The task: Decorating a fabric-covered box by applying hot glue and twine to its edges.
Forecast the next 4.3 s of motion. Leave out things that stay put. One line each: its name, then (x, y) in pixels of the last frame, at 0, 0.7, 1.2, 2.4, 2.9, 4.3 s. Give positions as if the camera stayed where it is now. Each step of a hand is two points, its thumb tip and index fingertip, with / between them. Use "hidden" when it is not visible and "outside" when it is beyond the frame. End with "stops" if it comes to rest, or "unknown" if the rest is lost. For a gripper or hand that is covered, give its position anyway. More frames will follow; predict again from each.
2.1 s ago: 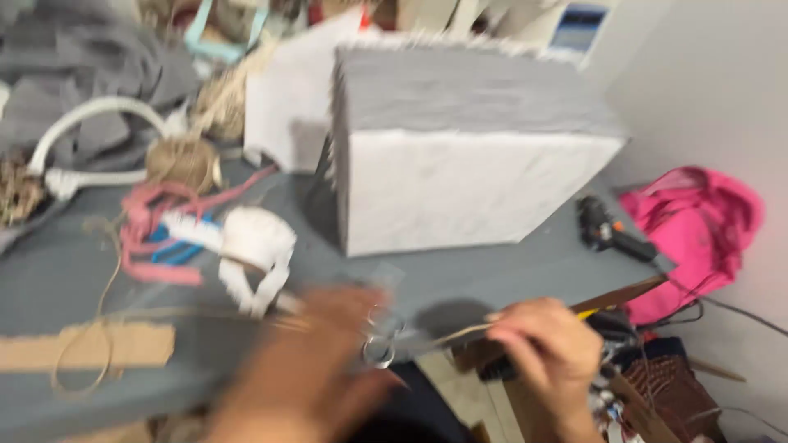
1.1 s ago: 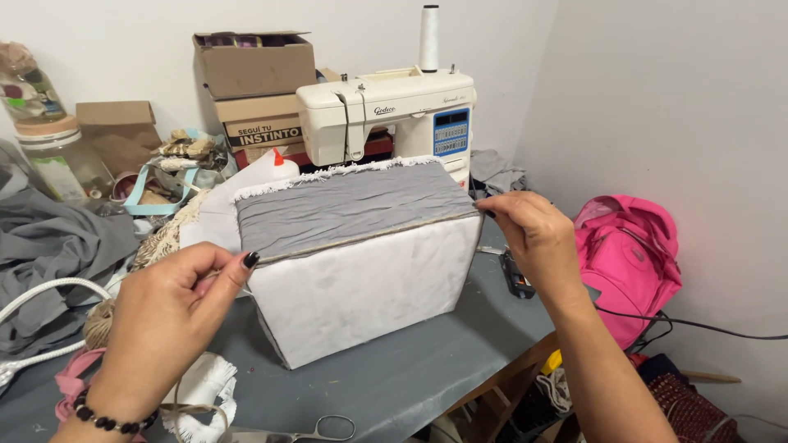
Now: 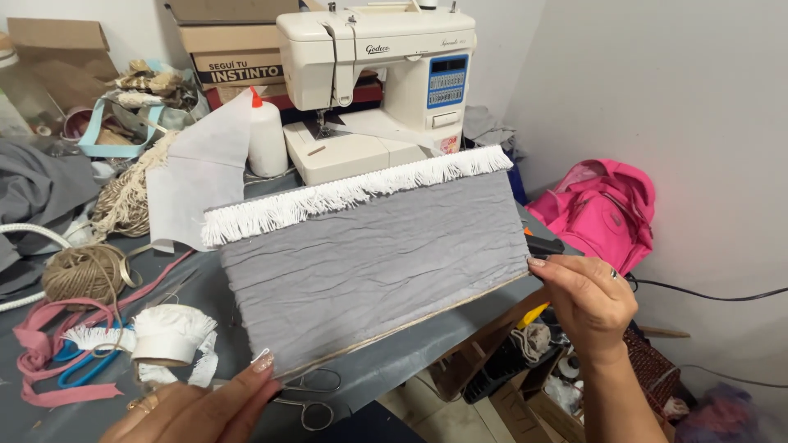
gray and white fabric-covered box: (376, 265) (345, 197) stops
length of jute twine: (404, 326) (357, 195) (161, 330) outside (335, 430) (361, 230)
left hand: (269, 369)/(256, 357) (190, 251)/(203, 238) outside outside outside (209, 266)/(224, 254)
right hand: (542, 264)/(538, 267) (513, 155)/(503, 156) (347, 340)/(333, 339) outside (429, 365)/(426, 381) (498, 204)/(499, 194)

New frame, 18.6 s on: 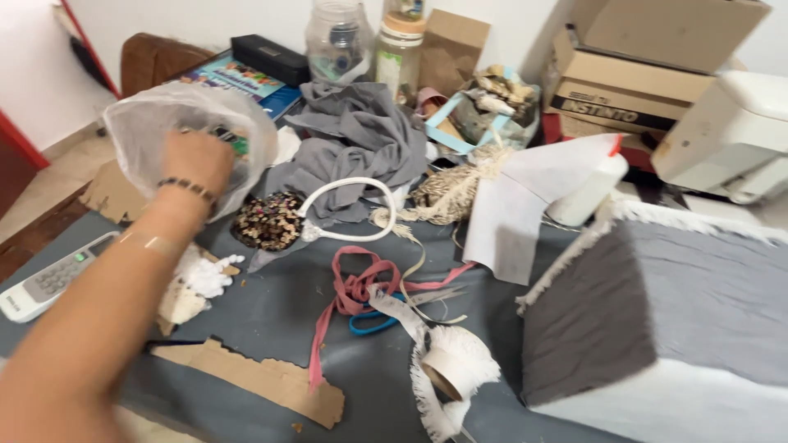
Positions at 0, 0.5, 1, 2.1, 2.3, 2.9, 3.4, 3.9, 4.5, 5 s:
gray and white fabric-covered box: (665, 320) (665, 320) (665, 320) (715, 345) (717, 347) outside outside outside outside outside
length of jute twine: hidden outside outside (482, 363) (483, 368) (526, 392) outside stops

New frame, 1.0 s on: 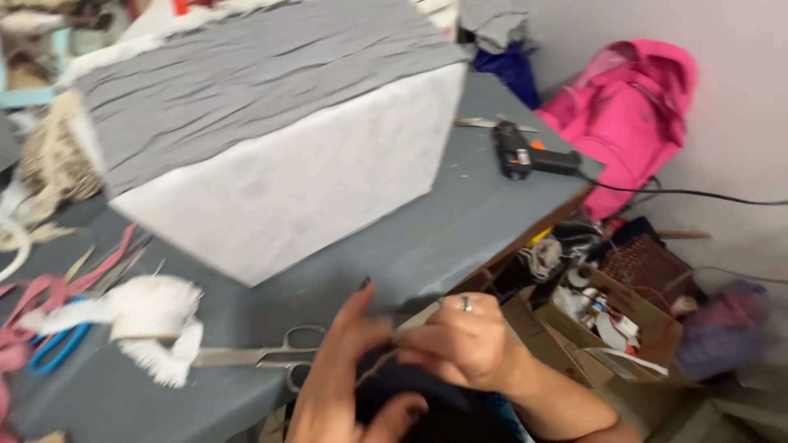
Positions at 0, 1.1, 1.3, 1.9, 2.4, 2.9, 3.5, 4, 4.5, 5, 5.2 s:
gray and white fabric-covered box: (277, 133) (302, 145) (304, 145) (312, 145) (349, 147) (427, 177) (430, 179) (428, 177) (432, 172) (428, 177) (427, 177)
length of jute twine: (382, 359) (248, 281) (252, 283) (250, 282) (355, 388) stops
black hot glue gun: (529, 153) (527, 156) (549, 132) (564, 135) (547, 274) (550, 368) (526, 389) (528, 380) (515, 398) (535, 365) (544, 356)
left hand: (419, 385)/(393, 299) (187, 239)/(147, 134) (206, 244)/(161, 143) (219, 217)/(63, 43) (327, 309)/(187, 108) (422, 353)/(310, 166) (436, 349)/(321, 182) (439, 350)/(321, 181) (431, 345)/(321, 182) (425, 340)/(316, 183) (417, 347)/(318, 182)
right hand: (400, 351)/(400, 340) (549, 184)/(538, 143) (555, 179)/(559, 124) (533, 185)/(508, 138) (525, 306)/(514, 263) (526, 379)/(519, 338) (522, 430)/(502, 354) (512, 397)/(507, 348) (510, 393)/(496, 357) (516, 382)/(513, 342) (536, 377)/(520, 353)

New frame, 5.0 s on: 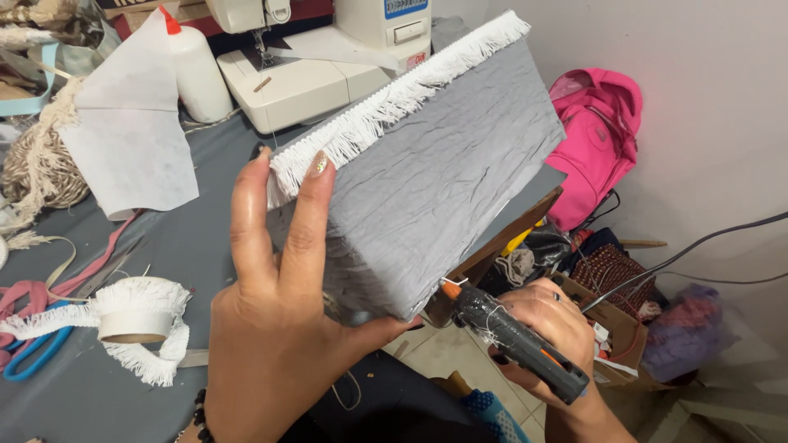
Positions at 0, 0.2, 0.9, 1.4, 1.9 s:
black hot glue gun: (515, 340) (522, 330) (531, 305) (531, 300) (536, 289)
right hand: (498, 355)/(494, 323) (516, 347)/(501, 333) (530, 316)/(510, 303) (527, 308)/(512, 297) (530, 299)/(517, 287)

